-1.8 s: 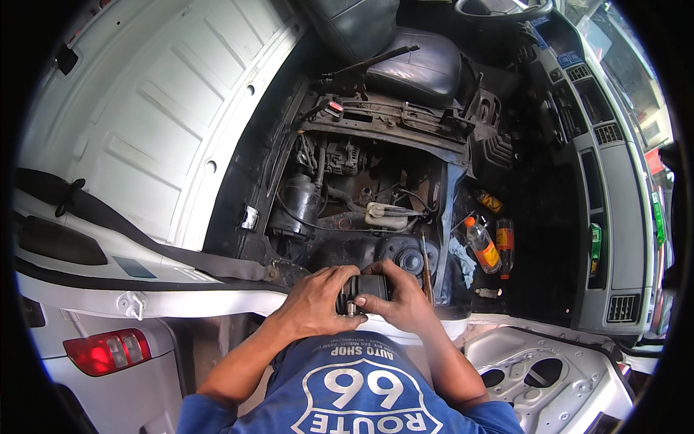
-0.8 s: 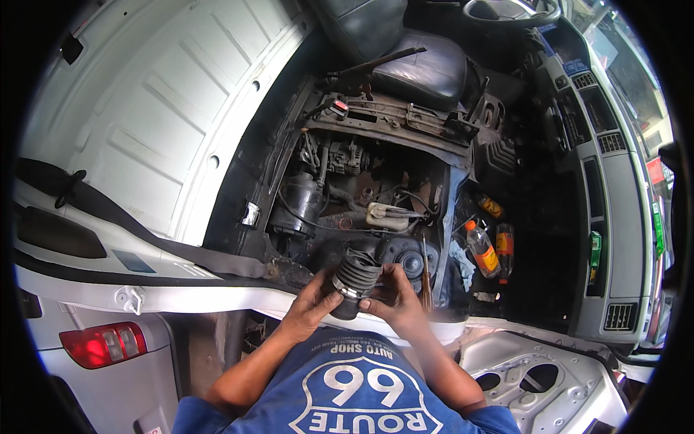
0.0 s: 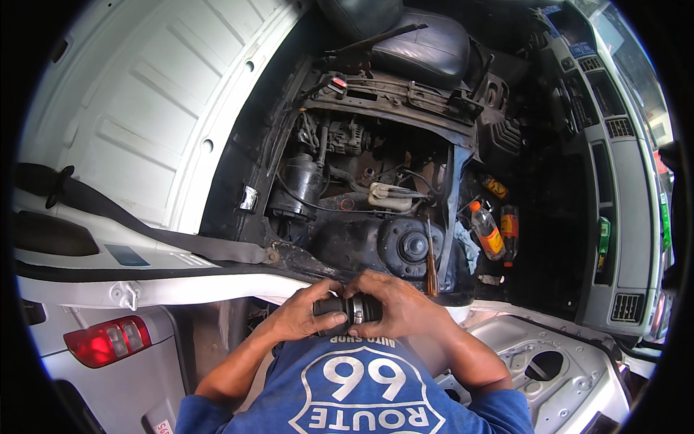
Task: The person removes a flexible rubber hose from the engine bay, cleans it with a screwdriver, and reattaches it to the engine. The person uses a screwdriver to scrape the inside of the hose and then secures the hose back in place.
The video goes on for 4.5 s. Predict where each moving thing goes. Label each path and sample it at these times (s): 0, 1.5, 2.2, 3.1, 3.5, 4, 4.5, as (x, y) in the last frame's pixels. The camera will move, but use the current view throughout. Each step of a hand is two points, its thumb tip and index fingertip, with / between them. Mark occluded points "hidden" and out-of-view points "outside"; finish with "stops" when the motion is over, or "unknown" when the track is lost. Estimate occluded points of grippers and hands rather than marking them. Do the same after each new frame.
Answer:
black ribbed rubber hose: (347, 310) (342, 297) (351, 287) (355, 309) (356, 310) (355, 310) (355, 320)
metal hose clamp: (357, 310) (345, 282) (347, 273) (350, 297) (351, 296) (354, 297) (346, 304)
left hand: (345, 319)/(343, 296) (345, 288)/(342, 278) (347, 288)/(343, 269) (338, 318)/(334, 291) (341, 305)/(340, 283) (345, 304)/(343, 284) (337, 313)/(348, 285)
right hand: (357, 332)/(352, 294) (364, 297)/(353, 275) (367, 282)/(360, 257) (367, 299)/(359, 279) (351, 336)/(353, 265) (369, 308)/(359, 269) (381, 321)/(360, 312)

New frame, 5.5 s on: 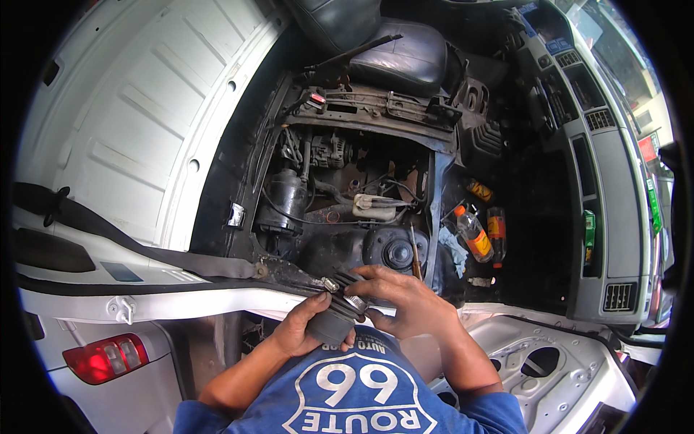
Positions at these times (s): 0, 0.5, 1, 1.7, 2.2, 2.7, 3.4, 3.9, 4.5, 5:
black ribbed rubber hose: (337, 314) (340, 312) (333, 290) (328, 291) (325, 294) (330, 297) (326, 283) (327, 284) (332, 323) (333, 316)
metal hose clamp: (344, 295) (349, 295) (335, 289) (333, 278) (327, 280) (330, 279) (332, 276) (330, 272) (331, 300) (332, 300)
left hand: (328, 298)/(354, 304) (334, 304)/(354, 300) (350, 313)/(322, 263) (334, 302)/(326, 271) (317, 291)/(327, 281) (332, 296)/(324, 285) (342, 300)/(316, 264) (344, 304)/(313, 261) (318, 302)/(325, 285) (309, 305)/(315, 282)
right hand: (373, 318)/(349, 291) (376, 307)/(362, 289) (351, 315)/(351, 284) (350, 298)/(359, 272) (345, 295)/(348, 278) (352, 292)/(353, 277) (352, 295)/(350, 260) (338, 293)/(346, 264) (340, 311)/(337, 280) (334, 311)/(328, 271)

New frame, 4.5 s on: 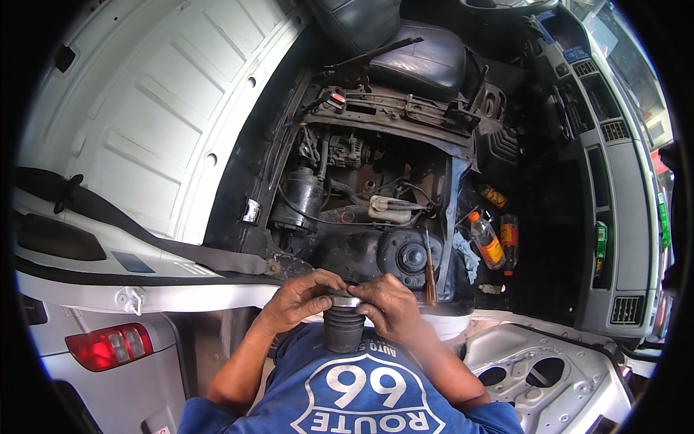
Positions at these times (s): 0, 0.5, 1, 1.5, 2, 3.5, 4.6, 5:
black ribbed rubber hose: (344, 323) (346, 316) (351, 319) (352, 317) (353, 318) (324, 320) (327, 316) (326, 314)
metal hose clamp: (345, 301) (346, 300) (353, 298) (351, 302) (352, 298) (330, 297) stops
left hand: (331, 301)/(339, 285) (322, 304)/(329, 282) (327, 303)/(338, 284) (326, 306)/(336, 282) (325, 303)/(332, 283) (319, 316)/(334, 269) (311, 291)/(328, 273) (322, 294)/(328, 267)
right hand: (353, 311)/(352, 281) (347, 312)/(343, 271) (353, 317)/(348, 273) (351, 327)/(360, 248) (355, 323)/(359, 250) (350, 307)/(352, 292) (350, 308)/(342, 289) (349, 308)/(344, 295)

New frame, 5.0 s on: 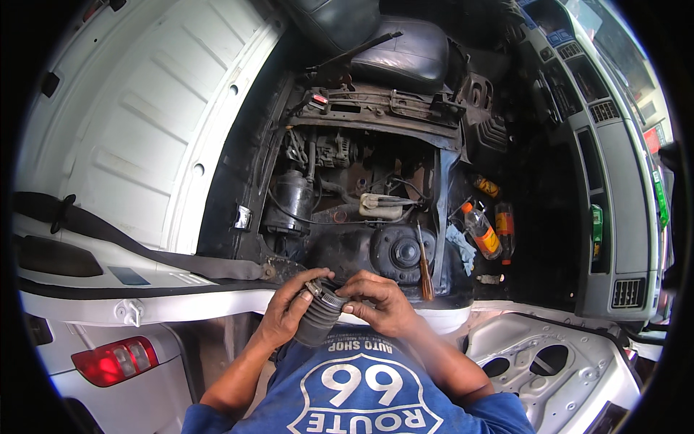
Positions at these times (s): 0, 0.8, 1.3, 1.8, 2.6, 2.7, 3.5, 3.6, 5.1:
black ribbed rubber hose: (320, 315) (324, 301) (334, 308) (327, 314) (318, 276) (312, 267) (338, 285) (337, 285) (328, 312)
metal hose clamp: (325, 293) (324, 294) (332, 302) (350, 318) (351, 298) (363, 297) (357, 290) (357, 290) (341, 276)
left hand: (314, 295)/(319, 268) (346, 319)/(325, 270) (346, 343)/(326, 265) (332, 343)/(339, 299) (327, 298)/(330, 270) (317, 269)/(320, 253) (343, 289)/(348, 257) (339, 286)/(346, 256) (333, 250)/(364, 279)
right hand: (343, 308)/(337, 295) (351, 316)/(339, 302) (341, 307)/(336, 271) (339, 322)/(343, 306) (359, 305)/(361, 292) (371, 298)/(375, 289) (361, 292)/(366, 277) (362, 292)/(366, 276) (355, 284)/(360, 272)

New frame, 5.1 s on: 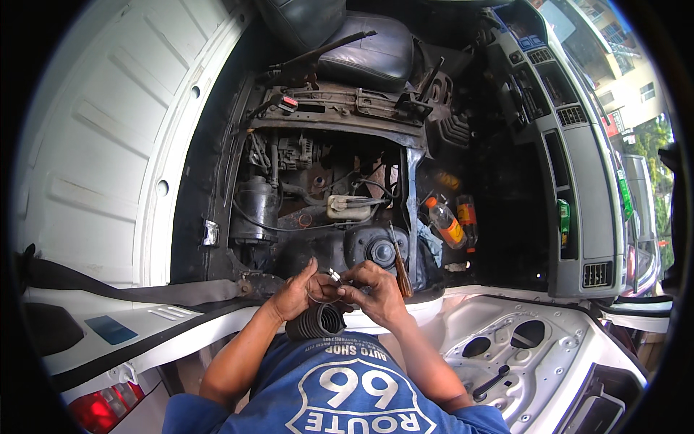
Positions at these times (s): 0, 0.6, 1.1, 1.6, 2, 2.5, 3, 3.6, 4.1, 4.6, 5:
amber-handled screwdriver: (399, 261) (399, 261) (399, 261) (394, 248) (375, 279) (365, 278) (372, 279) (367, 286) (374, 288) (380, 276) (382, 276)
left hand: (312, 259)/(346, 284) (305, 260)/(325, 272) (325, 275)/(338, 270) (344, 295)/(324, 282) (345, 294)/(326, 280) (345, 294)/(323, 281) (345, 296)/(326, 274) (349, 301)/(327, 265) (352, 302)/(336, 270) (345, 291)/(340, 276) (351, 304)/(337, 281)
right hand: (341, 292)/(344, 279) (336, 291)/(340, 286) (358, 277)/(364, 271) (413, 279)/(415, 269) (405, 292)/(407, 276) (400, 293)/(396, 279) (404, 291)/(410, 277) (407, 309)/(413, 288) (400, 305)/(409, 284) (410, 292)/(410, 280) (415, 285)/(410, 275)

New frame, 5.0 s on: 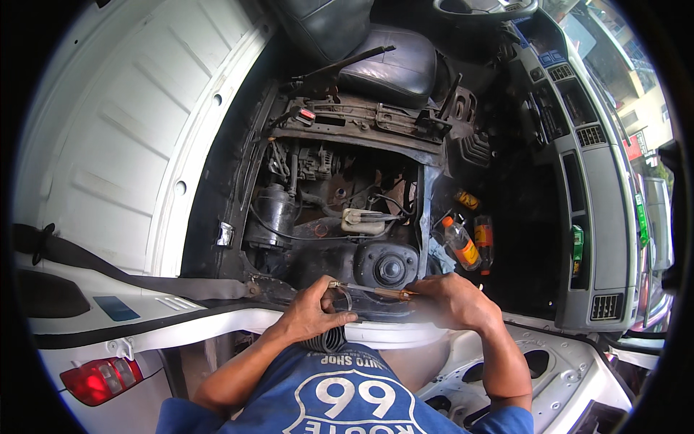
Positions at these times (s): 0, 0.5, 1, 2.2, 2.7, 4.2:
black ribbed rubber hose: (323, 340) (321, 340) (322, 341) (285, 313) (337, 285) (371, 258)
metal hose clamp: (338, 295) (339, 298) (343, 300) (285, 284) (320, 268) (314, 267)
amber-handled screwdriver: (383, 292) (375, 293) (383, 302) (401, 264) (412, 271) (412, 271)
left hand: (351, 317)/(341, 292) (349, 322)/(343, 293) (349, 324)/(347, 291) (285, 272)/(292, 275) (321, 248)/(334, 258) (316, 268)/(325, 259)
right hand: (415, 304)/(412, 294) (417, 304)/(405, 290) (418, 314)/(425, 308) (397, 287)/(416, 269) (326, 297)/(349, 259) (381, 272)/(396, 244)

